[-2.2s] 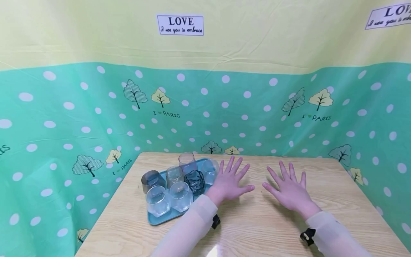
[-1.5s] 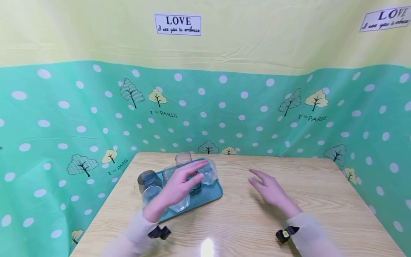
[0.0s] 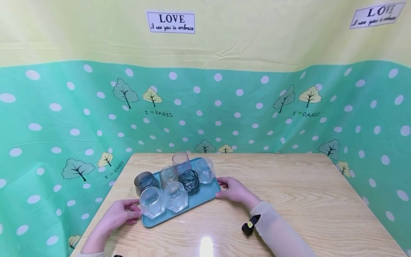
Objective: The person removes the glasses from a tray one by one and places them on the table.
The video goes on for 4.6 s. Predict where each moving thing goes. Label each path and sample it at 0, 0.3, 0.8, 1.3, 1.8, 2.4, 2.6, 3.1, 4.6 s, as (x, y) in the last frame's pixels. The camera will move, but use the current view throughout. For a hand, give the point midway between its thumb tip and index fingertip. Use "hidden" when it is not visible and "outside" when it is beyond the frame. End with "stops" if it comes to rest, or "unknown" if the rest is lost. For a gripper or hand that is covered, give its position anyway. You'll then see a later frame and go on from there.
teal rectangular tray: (178, 195) (178, 195) (184, 189) (194, 181) (195, 181) (195, 177) stops
clear faceted glass: (205, 171) (205, 171) (211, 170) (221, 169) stops
dark textured glass: (189, 182) (189, 182) (194, 179) (203, 175) (204, 176) (204, 173) stops
clear faceted glass: (176, 197) (176, 197) (179, 193) (187, 185) (187, 185) (188, 181) stops
clear faceted glass: (152, 203) (152, 203) (157, 195) (166, 183) (167, 184) (168, 179) stops
smoky dark gray glass: (146, 183) (146, 183) (153, 176) (166, 164) (167, 165) (169, 161) stops
amber tinted glass: (169, 176) (169, 176) (175, 173) (186, 165) (187, 165) (188, 162) stops
purple tinted glass: (182, 163) (182, 163) (189, 161) (201, 157) (202, 157) (203, 155) stops
left hand: (136, 210) (138, 211) (144, 201) (154, 189) (157, 198) (157, 191) stops
right hand: (214, 188) (214, 188) (218, 189) (226, 191) (227, 192) (226, 191) (226, 190) (230, 166) (220, 165)

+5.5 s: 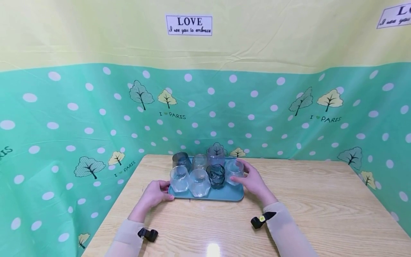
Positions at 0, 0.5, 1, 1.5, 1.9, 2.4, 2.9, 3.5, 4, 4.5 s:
clear faceted glass: (234, 172) (240, 168) (253, 164) (255, 160) stops
right hand: (233, 169) (239, 164) (253, 161) (256, 155) (255, 156) (254, 156) (254, 157) (257, 156) (264, 157) (248, 162)

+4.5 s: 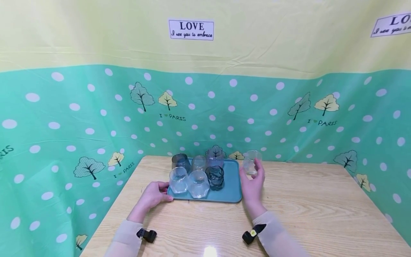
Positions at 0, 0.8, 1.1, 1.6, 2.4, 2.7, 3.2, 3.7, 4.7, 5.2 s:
right hand: (247, 164) (217, 173) (216, 174) (215, 175) (213, 175) (213, 175) (213, 176) (214, 177) (216, 181) (219, 180)

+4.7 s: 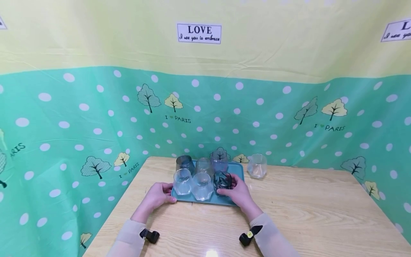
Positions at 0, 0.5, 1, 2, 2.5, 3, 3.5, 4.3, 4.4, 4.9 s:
dark textured glass: (223, 182) (225, 182) (237, 182) (284, 184) (288, 179) (283, 171) (280, 169) stops
right hand: (221, 183) (223, 182) (237, 181) (286, 184) (291, 177) (286, 170) (282, 168) stops

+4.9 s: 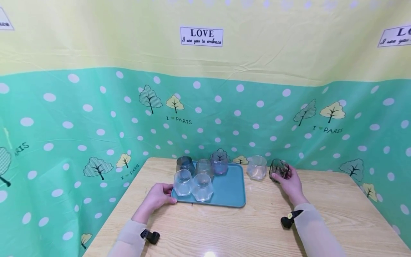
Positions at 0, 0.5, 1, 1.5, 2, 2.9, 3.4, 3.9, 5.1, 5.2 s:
clear faceted glass: (202, 187) (202, 187) (202, 187) (202, 187) (202, 188) (203, 188) (203, 188) (205, 189) (210, 188) (212, 188)
right hand: (281, 170) (282, 170) (291, 167) (222, 176) (203, 187) (201, 188) (201, 188) (202, 187) (208, 187) (210, 187)

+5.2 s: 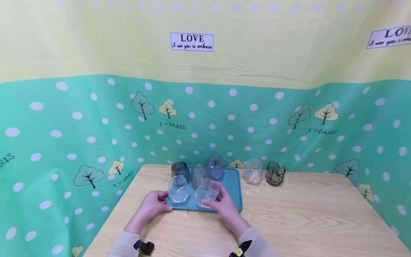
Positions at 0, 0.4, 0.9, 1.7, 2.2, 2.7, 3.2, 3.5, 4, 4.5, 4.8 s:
clear faceted glass: (207, 193) (222, 194) (267, 193) (302, 187) (301, 180) (300, 177) stops
right hand: (205, 193) (222, 193) (269, 191) (306, 184) (305, 176) stops

